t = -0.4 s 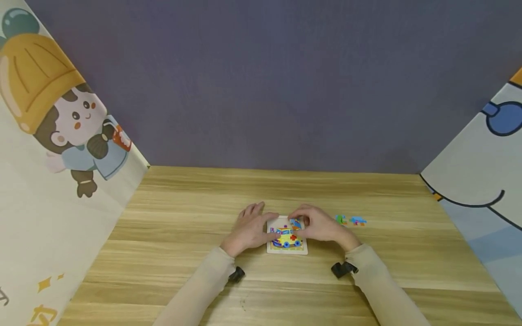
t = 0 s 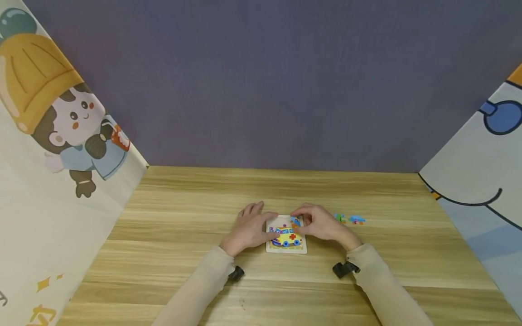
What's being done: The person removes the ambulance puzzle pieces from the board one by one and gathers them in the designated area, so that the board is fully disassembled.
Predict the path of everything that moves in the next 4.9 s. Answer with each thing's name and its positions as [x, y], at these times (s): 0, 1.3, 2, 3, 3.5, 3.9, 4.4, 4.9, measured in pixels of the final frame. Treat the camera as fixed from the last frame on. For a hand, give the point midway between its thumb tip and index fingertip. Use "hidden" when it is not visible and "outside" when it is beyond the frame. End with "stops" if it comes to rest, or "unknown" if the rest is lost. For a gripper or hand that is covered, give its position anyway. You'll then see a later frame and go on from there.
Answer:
blue and orange puzzle piece: [295, 223] [302, 228] [300, 228] [343, 218] [364, 218] [372, 222] stops
right hand: [294, 225] [308, 231] [307, 231] [349, 219] [372, 219] [380, 223] stops

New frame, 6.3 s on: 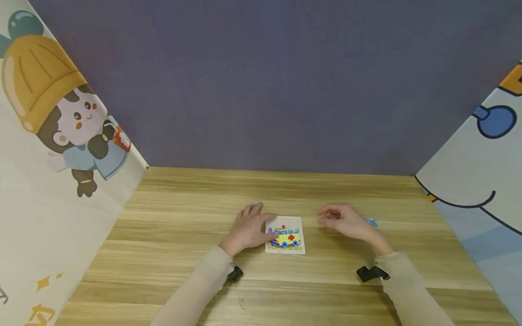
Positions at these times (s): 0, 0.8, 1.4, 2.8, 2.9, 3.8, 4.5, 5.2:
ambulance windshield puzzle piece: [272, 232] [272, 232] [274, 233] [275, 233] [275, 233] [286, 231] [299, 231] [299, 231]
right hand: [321, 220] [274, 238] [276, 236] [278, 236] [277, 236] [290, 229] [302, 234] [304, 235]

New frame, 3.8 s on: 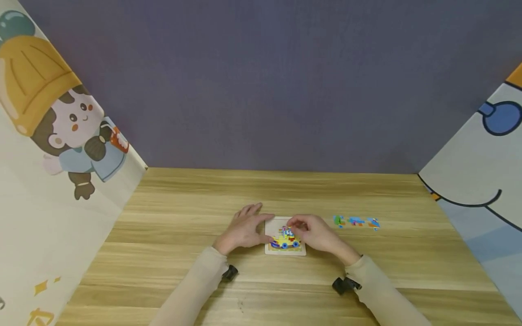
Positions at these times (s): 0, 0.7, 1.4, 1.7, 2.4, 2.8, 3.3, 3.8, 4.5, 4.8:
ambulance windshield puzzle piece: [287, 232] [300, 232] [300, 231] [300, 232] [325, 229] [339, 233] [342, 234] stops
right hand: [291, 230] [303, 235] [306, 236] [306, 235] [331, 232] [345, 235] [348, 237] stops

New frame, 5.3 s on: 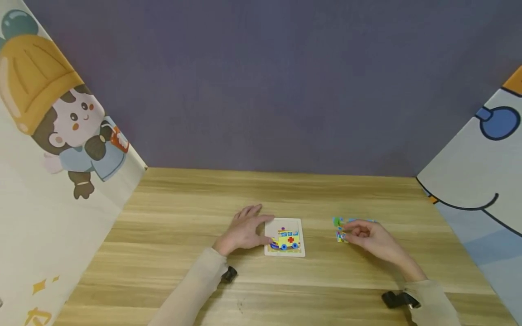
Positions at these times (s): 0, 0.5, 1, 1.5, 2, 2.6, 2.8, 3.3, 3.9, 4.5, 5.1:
right hand: [347, 234] [323, 228] [300, 234] [297, 239] [298, 239] [297, 239] [296, 239] [284, 236] stops

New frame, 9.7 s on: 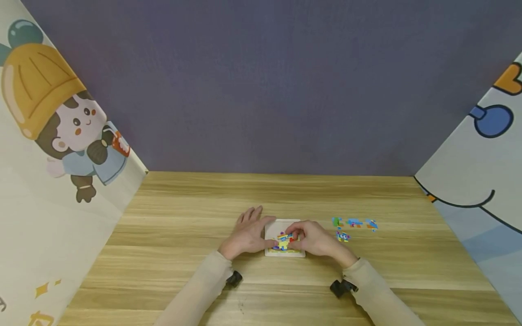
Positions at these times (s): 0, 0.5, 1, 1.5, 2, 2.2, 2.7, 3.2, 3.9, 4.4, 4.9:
yellow puzzle piece with red siren: [283, 239] [285, 238] [302, 232] [329, 226] [349, 231] [355, 232] [360, 237] stops
right hand: [288, 243] [291, 242] [309, 235] [335, 228] [357, 232] [363, 234] [367, 240] [366, 239] [366, 238] [367, 237] [353, 230]

